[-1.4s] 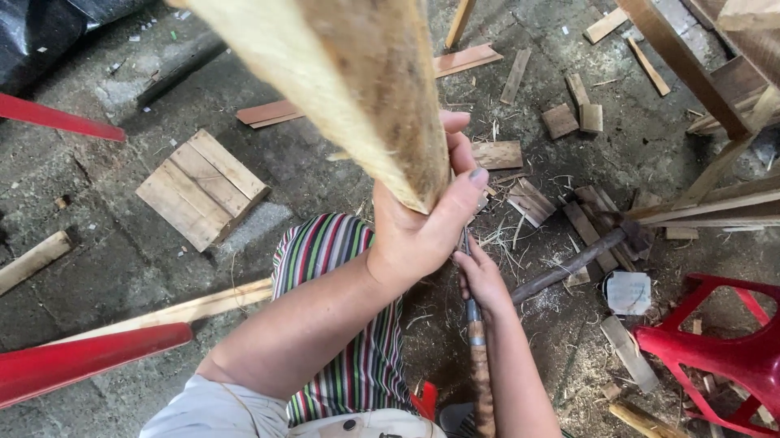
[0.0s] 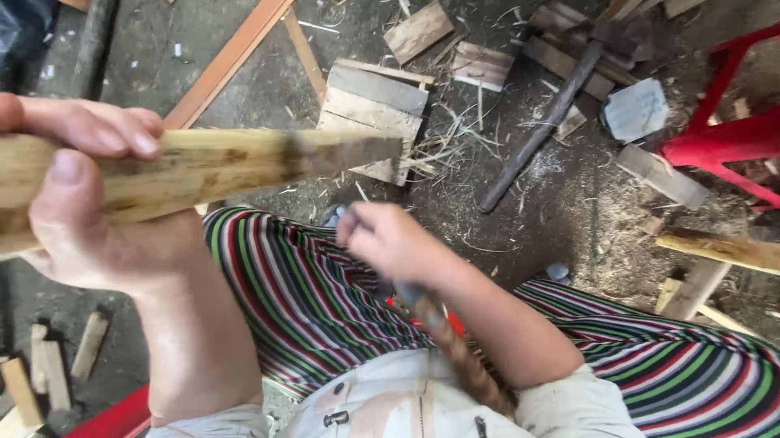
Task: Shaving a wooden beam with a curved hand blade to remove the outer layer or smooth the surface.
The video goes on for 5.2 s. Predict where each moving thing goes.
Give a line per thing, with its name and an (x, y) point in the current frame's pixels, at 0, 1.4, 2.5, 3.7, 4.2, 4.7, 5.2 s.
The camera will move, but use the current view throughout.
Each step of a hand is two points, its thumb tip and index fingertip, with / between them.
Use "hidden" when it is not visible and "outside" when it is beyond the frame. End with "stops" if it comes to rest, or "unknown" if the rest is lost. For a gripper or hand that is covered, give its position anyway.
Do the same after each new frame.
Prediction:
pale wooden beam: (189, 173) (162, 185) (150, 199) (178, 203) (174, 200) (174, 193) (178, 185)
curved blade with long wooden handle: (412, 296) (402, 284) (397, 271) (475, 251) (413, 256) (410, 265) (408, 262)
left hand: (63, 163)/outside (61, 172)/outside (74, 176)/outside (79, 199)/(10, 164) (69, 186)/outside (46, 182)/outside (41, 189)/(36, 181)
right hand: (356, 242)/(345, 242) (344, 231)/(340, 236) (329, 209)/(359, 153) (439, 158)/(441, 146) (367, 201)/(377, 188) (363, 213)/(366, 223) (360, 208)/(360, 214)

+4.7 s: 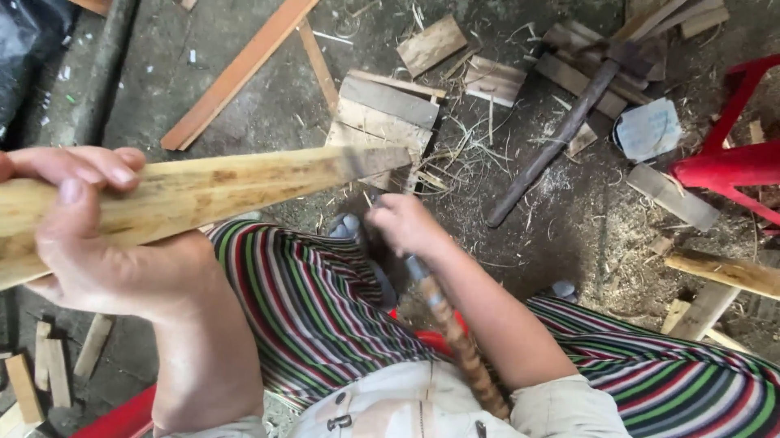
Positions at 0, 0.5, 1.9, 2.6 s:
pale wooden beam: (189, 195) (193, 187) (193, 175) (202, 184)
curved blade with long wooden handle: (417, 268) (415, 265) (407, 276) (411, 284)
left hand: (69, 183)/outside (65, 190)/(60, 183) (78, 178)/(7, 129) (89, 187)/(28, 139)
right hand: (372, 215)/(374, 226) (369, 210)/(368, 217) (347, 220)/(351, 225) (354, 227)/(349, 227)

